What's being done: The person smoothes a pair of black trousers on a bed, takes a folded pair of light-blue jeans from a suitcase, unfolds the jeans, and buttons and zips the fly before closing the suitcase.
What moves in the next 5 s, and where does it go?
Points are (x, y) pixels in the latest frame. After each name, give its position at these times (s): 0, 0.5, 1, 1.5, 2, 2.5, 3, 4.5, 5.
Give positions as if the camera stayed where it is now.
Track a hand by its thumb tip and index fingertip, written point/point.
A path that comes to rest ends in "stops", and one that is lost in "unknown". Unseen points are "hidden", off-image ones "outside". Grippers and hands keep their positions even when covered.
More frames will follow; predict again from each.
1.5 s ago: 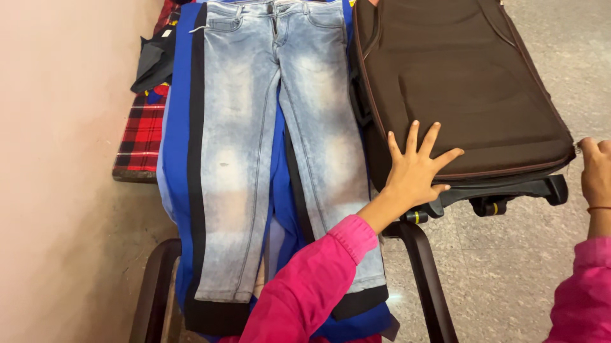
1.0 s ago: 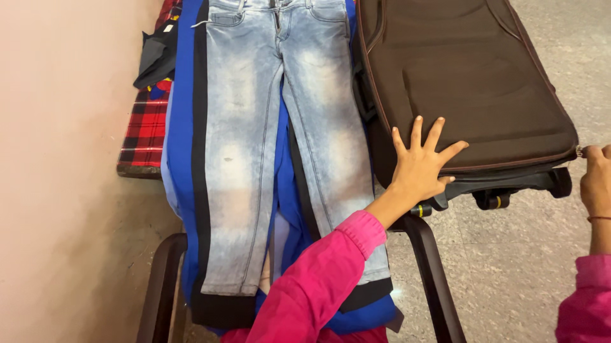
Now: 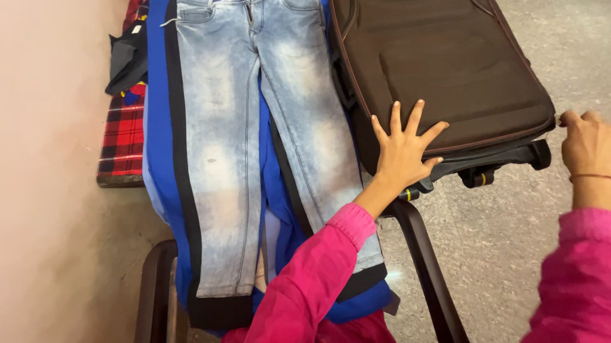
brown wheeled suitcase: (437, 59) (436, 58) (431, 59) (436, 66) (434, 73) (434, 75) (441, 60) (433, 53) (432, 56)
left hand: (438, 162)/(445, 123) (437, 162)/(444, 123) (432, 162)/(446, 122) (428, 166)/(374, 125) (410, 168)/(380, 132) (393, 175)/(375, 135) (387, 186)/(387, 161) (405, 177)/(411, 140) (402, 185)/(404, 158)
right hand: (577, 131)/(565, 128) (563, 145)/(554, 143) (495, 159)/(490, 151) (473, 159)/(476, 165) (464, 166)/(466, 168) (389, 168)/(394, 171) (368, 116)/(369, 118) (344, 61)/(344, 58) (331, 42)/(334, 43)

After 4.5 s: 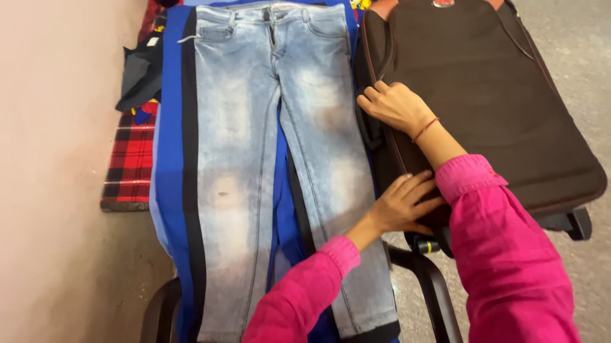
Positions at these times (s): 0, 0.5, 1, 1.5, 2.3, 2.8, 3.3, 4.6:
brown wheeled suitcase: (473, 107) (469, 105) (469, 121) (467, 128) (460, 124) (462, 111) (463, 108) (459, 86)
left hand: (434, 232)/(443, 196) (429, 238)/(432, 210) (417, 245)/(425, 227) (397, 247)/(402, 238) (434, 150)/(436, 93) (433, 150)/(436, 94) (433, 148)/(436, 95) (431, 155)/(429, 106)
right hand: (372, 104)/(372, 101) (358, 80)/(360, 81) (350, 32)/(352, 31) (385, 17)/(399, 14) (508, 21)/(520, 45) (515, 7)/(518, 13) (523, 10)/(528, 6) outside

